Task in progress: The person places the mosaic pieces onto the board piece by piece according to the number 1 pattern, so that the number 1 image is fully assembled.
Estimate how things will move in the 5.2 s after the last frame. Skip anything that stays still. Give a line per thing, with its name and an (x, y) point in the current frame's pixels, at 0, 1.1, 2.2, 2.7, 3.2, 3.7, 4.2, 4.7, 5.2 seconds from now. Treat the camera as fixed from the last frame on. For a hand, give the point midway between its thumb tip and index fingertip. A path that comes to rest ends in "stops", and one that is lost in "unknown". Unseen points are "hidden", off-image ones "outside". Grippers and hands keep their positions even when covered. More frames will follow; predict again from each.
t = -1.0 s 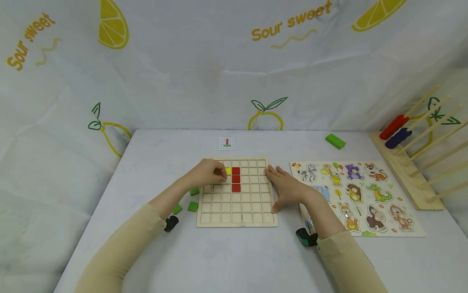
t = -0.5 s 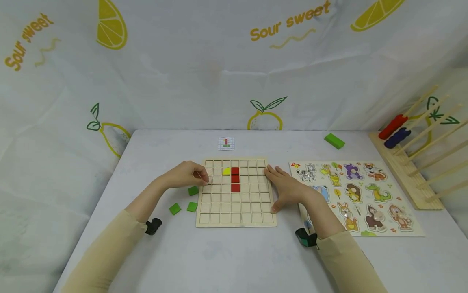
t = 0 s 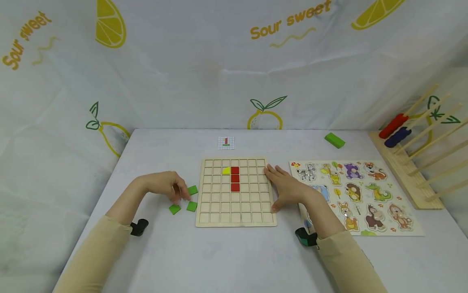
green square mosaic tile: (175, 208) (176, 209) (179, 205) (197, 191) (214, 189) (223, 192) (226, 195) stops
left hand: (187, 203) (179, 209) (181, 205) (199, 193) (218, 189) (229, 191) (232, 195) stops

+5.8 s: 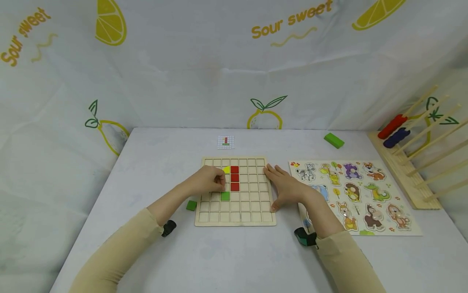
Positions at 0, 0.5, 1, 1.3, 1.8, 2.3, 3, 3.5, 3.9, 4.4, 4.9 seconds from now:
green square mosaic tile: (192, 190) (192, 190) (192, 190) (192, 190) (192, 190) (192, 190) (191, 189) (191, 189) (197, 186) (214, 186) (231, 189)
left hand: (229, 190) (212, 178) (199, 184) (195, 188) (196, 190) (197, 190) (194, 190) (194, 188) (202, 185) (220, 186) (237, 189)

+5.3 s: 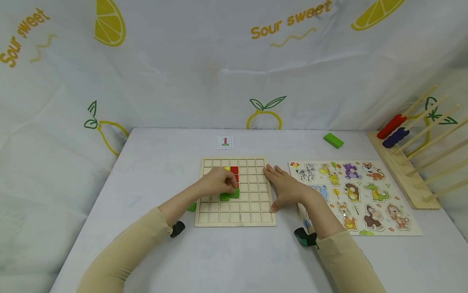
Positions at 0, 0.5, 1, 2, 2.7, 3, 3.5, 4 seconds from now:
left hand: (240, 192) (241, 195) (240, 196) (233, 189) (205, 195) (197, 200) (196, 206) (195, 207)

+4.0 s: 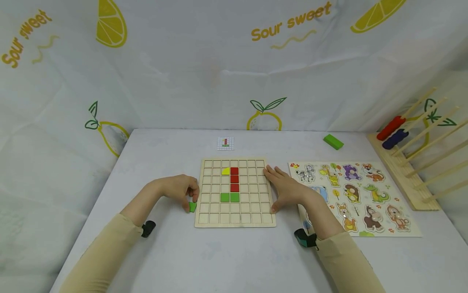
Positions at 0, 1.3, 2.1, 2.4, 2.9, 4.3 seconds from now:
green square mosaic tile: (192, 207) (191, 208) (219, 192) (231, 191) (244, 195) hidden
left hand: (195, 208) (195, 206) (224, 194) (237, 193) (253, 194) unknown

